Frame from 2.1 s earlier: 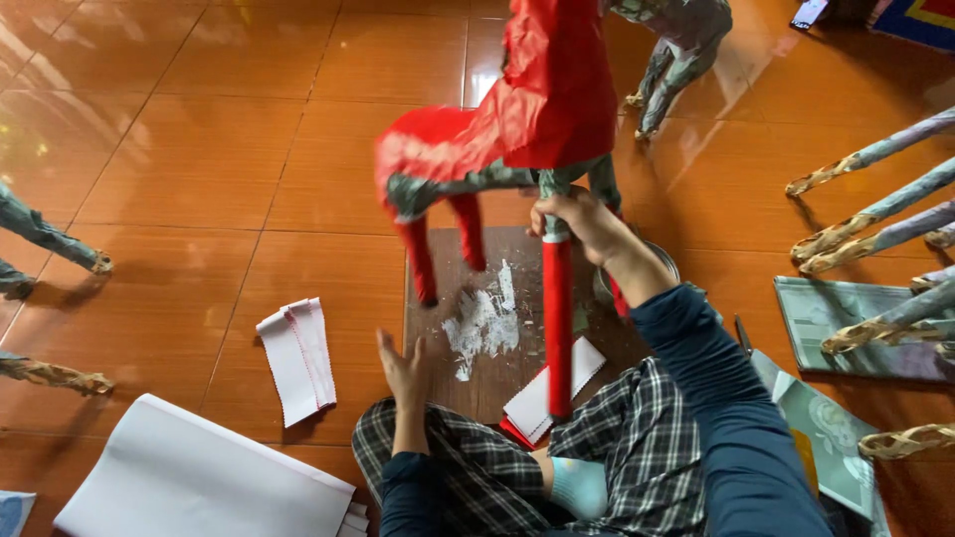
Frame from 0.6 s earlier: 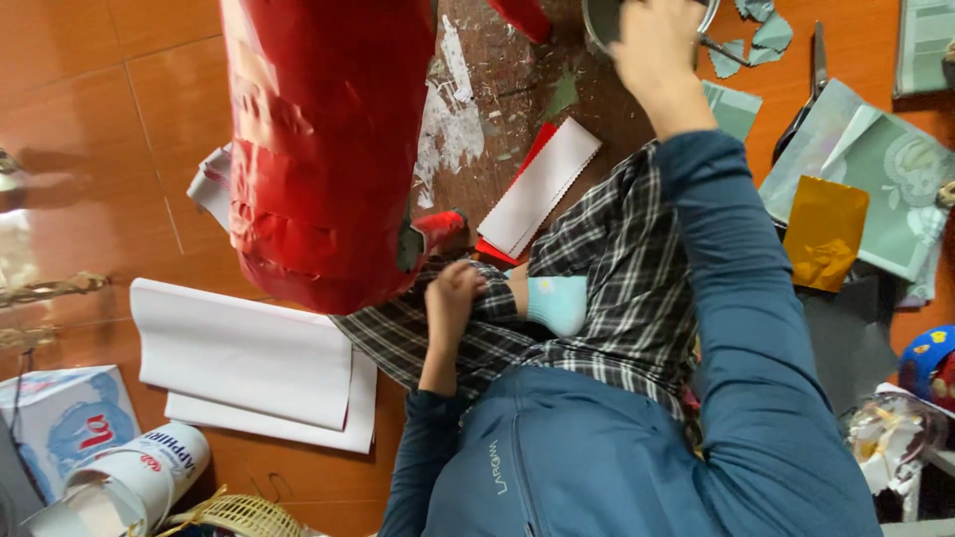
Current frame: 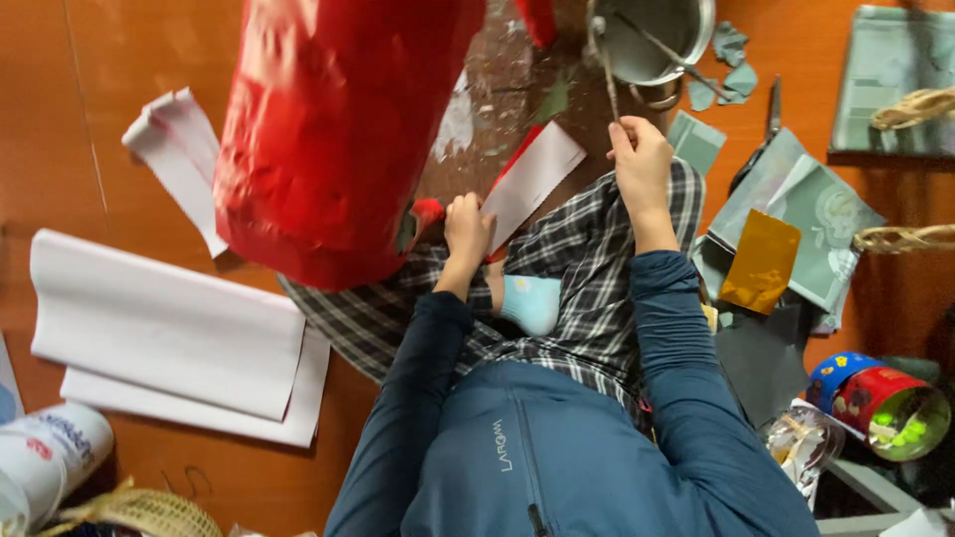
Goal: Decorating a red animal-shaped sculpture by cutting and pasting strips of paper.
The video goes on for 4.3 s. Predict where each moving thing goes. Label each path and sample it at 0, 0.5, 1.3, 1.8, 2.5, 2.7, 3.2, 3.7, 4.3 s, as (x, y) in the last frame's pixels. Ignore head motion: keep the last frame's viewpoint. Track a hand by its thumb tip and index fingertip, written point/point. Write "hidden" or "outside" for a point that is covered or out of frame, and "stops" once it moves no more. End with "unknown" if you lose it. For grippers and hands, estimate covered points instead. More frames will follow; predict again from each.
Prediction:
thin glue brush: (609, 82) (609, 84) (481, 164) (507, 279) (465, 145) (491, 136) (490, 138) (610, 96) (665, 51)
red and white paper strip: (530, 182) (505, 147) (476, 185) (471, 163) (462, 162) (472, 157) (462, 162) (457, 151) (463, 170)
left hand: (494, 218)/(479, 205) (484, 201)/(482, 197) (466, 200)/(466, 202) (458, 189)/(461, 188) (460, 195)/(463, 195) (458, 196)/(461, 194) (461, 195)/(464, 193) (460, 189)/(460, 184) (450, 213)/(461, 216)
right hand: (615, 126)/(616, 121) (624, 123)/(611, 122) (506, 196)/(489, 170) (535, 292)/(521, 269) (483, 180)/(474, 152) (507, 181)/(501, 151) (515, 180)/(495, 152) (599, 129)/(597, 111) (482, 228)/(482, 222)

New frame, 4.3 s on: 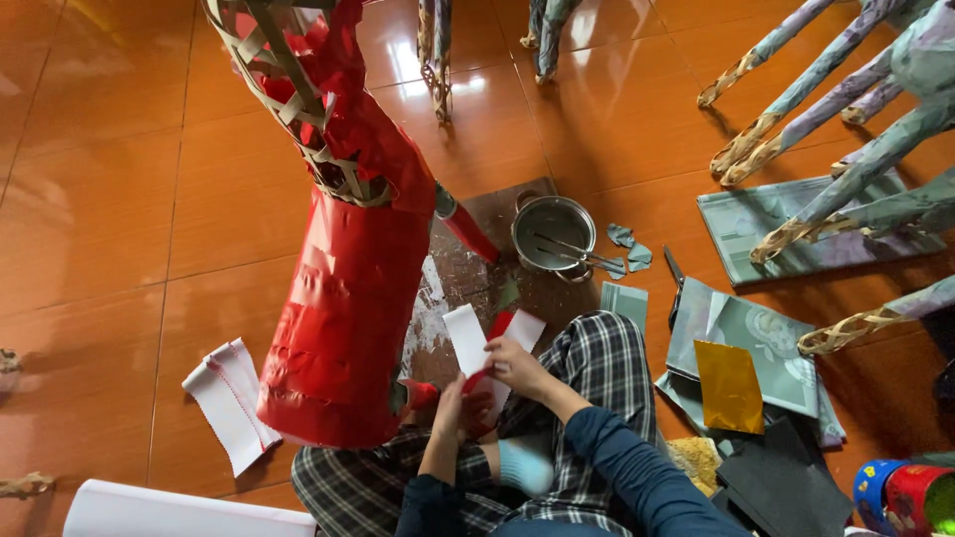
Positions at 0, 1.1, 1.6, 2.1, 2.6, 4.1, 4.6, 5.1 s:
red and white paper strip: (469, 343) (387, 240) (365, 178) (375, 183) (366, 197) hidden hidden hidden
left hand: (462, 373)/(472, 377) (292, 199)/(310, 211) (309, 122)/(320, 131) (325, 133)/(333, 139) (322, 137)/(345, 124) (321, 257)/(326, 240) (322, 277)/(315, 260) (321, 314)/(302, 304)
right hand: (487, 376)/(486, 372) (430, 200)/(437, 200) (405, 161)/(400, 151) (411, 172)/(415, 178) (419, 191)/(413, 144) (444, 327)/(427, 316) (440, 337)/(429, 309) (443, 339)/(431, 299)

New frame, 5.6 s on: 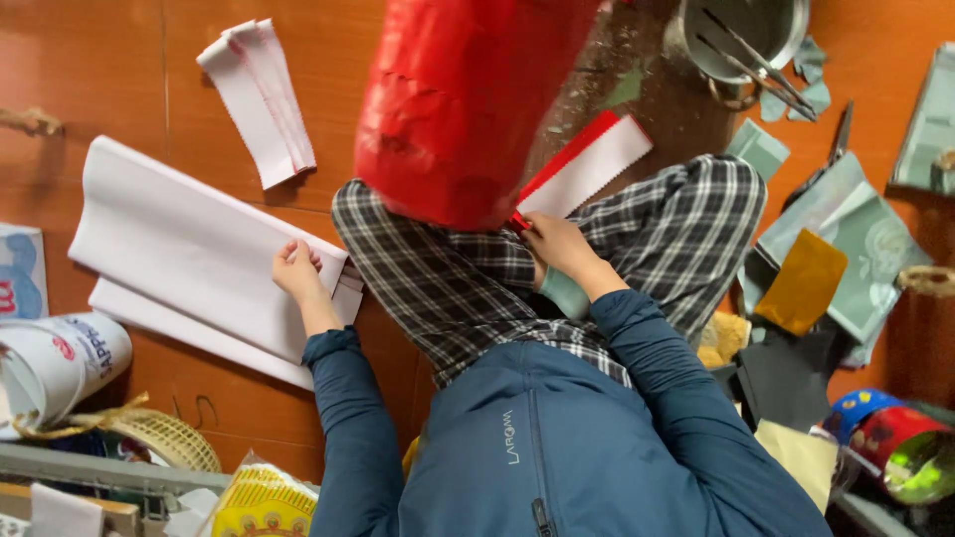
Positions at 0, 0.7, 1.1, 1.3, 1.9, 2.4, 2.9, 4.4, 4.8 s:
red and white zigzag-edged paper strip: (254, 107) (226, 135) (184, 156) (232, 230) (468, 328) (496, 324) (461, 363) (515, 340) (543, 352)
left hand: (296, 235)/(287, 238) (282, 201)/(274, 193) (220, 208)/(214, 201) (284, 258)/(286, 251) (452, 338)/(456, 325) (447, 318)/(446, 296) (381, 354)/(391, 331) (538, 280)/(553, 265) (542, 276)/(558, 271)
right hand: (523, 234)/(520, 222) (526, 244)/(534, 239) (527, 242)/(528, 238) (496, 264)/(489, 256) (468, 334)/(458, 323) (475, 342)/(463, 331) (541, 301)/(530, 292) (554, 290)/(554, 280) (568, 299)/(573, 278)

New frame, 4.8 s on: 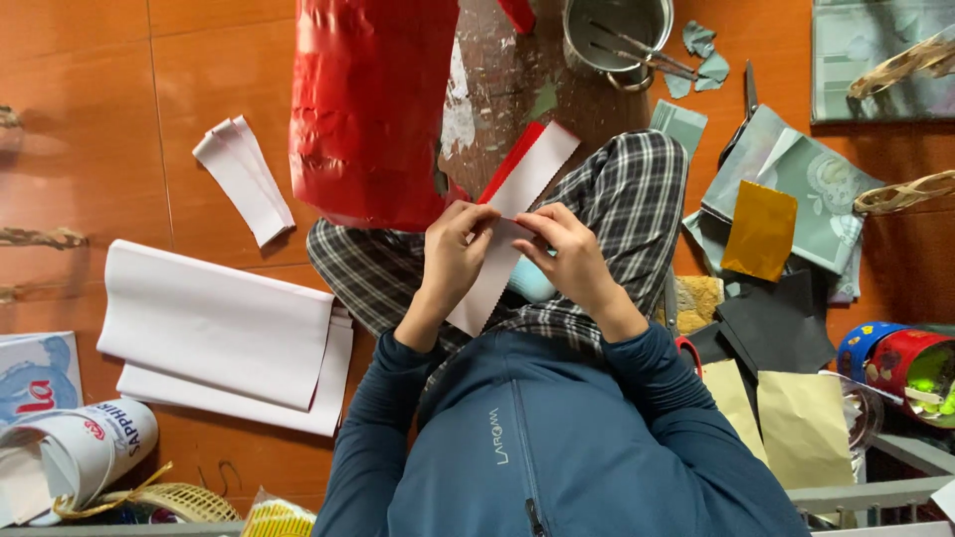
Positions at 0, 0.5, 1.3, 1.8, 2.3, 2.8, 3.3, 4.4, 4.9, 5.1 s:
red and white zigzag-edged paper strip: (489, 268) (516, 225) (484, 268) (567, 247) (563, 247) (563, 233) (561, 246) (537, 266) (534, 289) (538, 297)
red-handled scissors: (677, 336) (677, 336) (677, 336) (677, 336) (677, 336) (677, 336) (677, 336) (658, 326) (638, 348) (616, 331)
left hand: (491, 226)/(500, 214) (502, 222)/(513, 222) (478, 187)/(514, 189) (501, 117)/(527, 95) (552, 215)/(595, 210) (560, 215)/(574, 237) (564, 204)/(558, 212) (532, 228)/(578, 219) (553, 276)/(570, 276) (558, 300)/(577, 297)
right hand: (516, 236)/(513, 215) (528, 217)/(529, 204) (490, 350)/(490, 362) (684, 345)/(679, 345) (570, 210)/(588, 188) (564, 202)/(596, 168) (602, 231)/(617, 196) (666, 366)/(634, 332) (670, 383)/(614, 366) (643, 352)/(592, 335)

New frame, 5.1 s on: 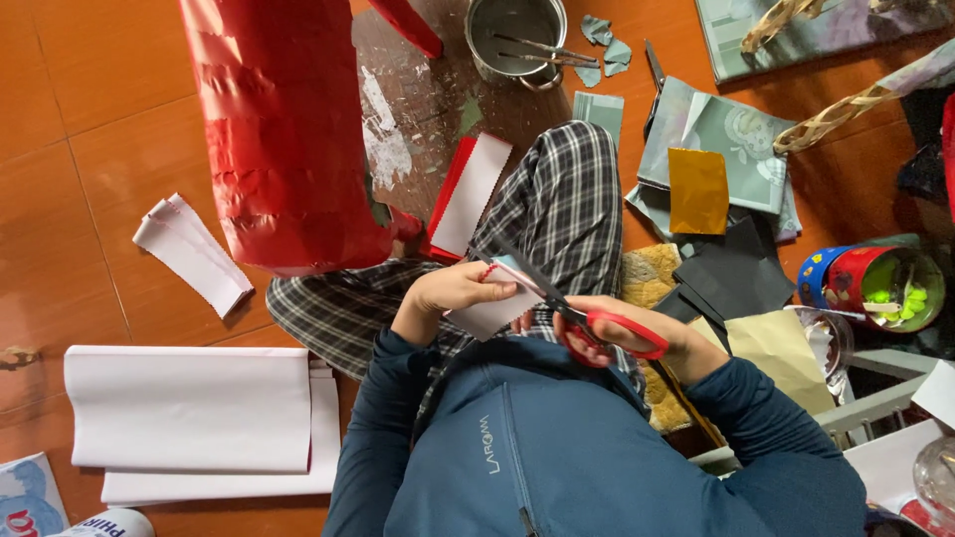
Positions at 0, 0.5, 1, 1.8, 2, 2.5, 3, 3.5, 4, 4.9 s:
red and white zigzag-edged paper strip: (494, 298) (495, 291) (495, 225) (468, 256) (471, 261) (453, 284) (470, 296) (457, 277) (526, 237) (620, 194)
red-handled scissors: (570, 310) (555, 273) (514, 263) (466, 336) (466, 342) (566, 314) (542, 305) (623, 324) hidden hidden
left hand: (513, 297)/(530, 290) (512, 270)/(528, 281) (470, 249)/(480, 253) (461, 235)/(494, 235) (472, 238)/(479, 234) (466, 262)/(472, 252) (483, 291)/(494, 292) (470, 260)/(467, 254) (546, 252)/(526, 208) (490, 271)/(496, 243)
right hand: (594, 321)/(550, 321) (523, 287)/(535, 239) (530, 266)/(514, 246) (479, 324)/(466, 316) (478, 332)/(464, 324) (589, 333)/(545, 331) (553, 303)/(537, 323) (630, 357)/(632, 324) (547, 243)/(539, 219) (527, 122)/(527, 97)

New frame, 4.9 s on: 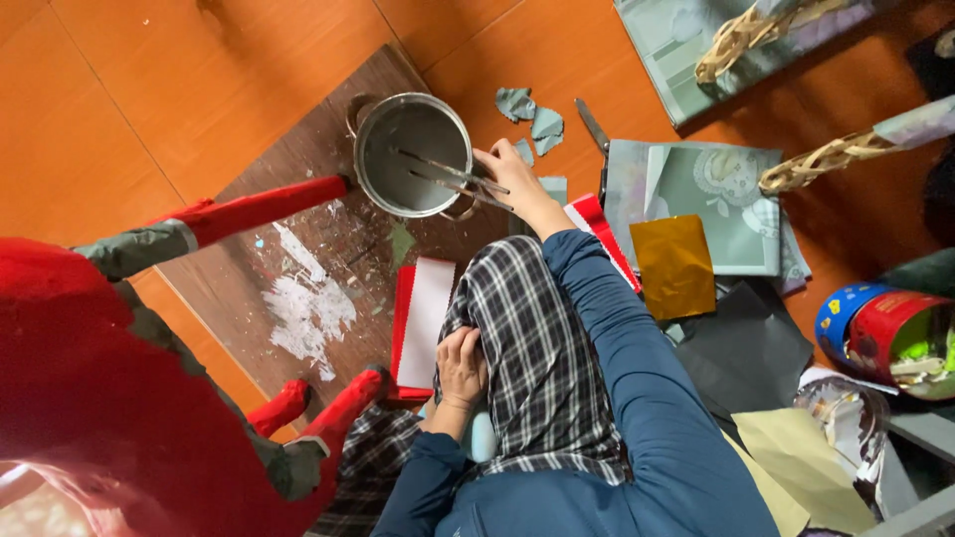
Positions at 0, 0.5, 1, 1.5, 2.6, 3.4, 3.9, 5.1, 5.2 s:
bunch of gray-green paper scraps: (530, 122) (532, 117) (529, 123) (529, 123) (514, 126) (505, 264) (429, 372) (422, 354) (418, 357)
left hand: (484, 352)/(481, 326) (480, 350)/(481, 324) (483, 350)/(481, 325) (483, 352)/(481, 327) (483, 358)/(480, 333) (479, 339)/(466, 316) (410, 346)/(432, 329) (436, 357)/(423, 334) (429, 356)/(420, 338)
right hand: (480, 181)/(472, 155) (514, 132)/(513, 129) (480, 165)/(483, 158) (464, 151)/(469, 158) (537, 162)/(507, 115) (519, 273)/(504, 275) (427, 376)/(411, 370) (436, 355)/(434, 351) (431, 361)/(428, 356)

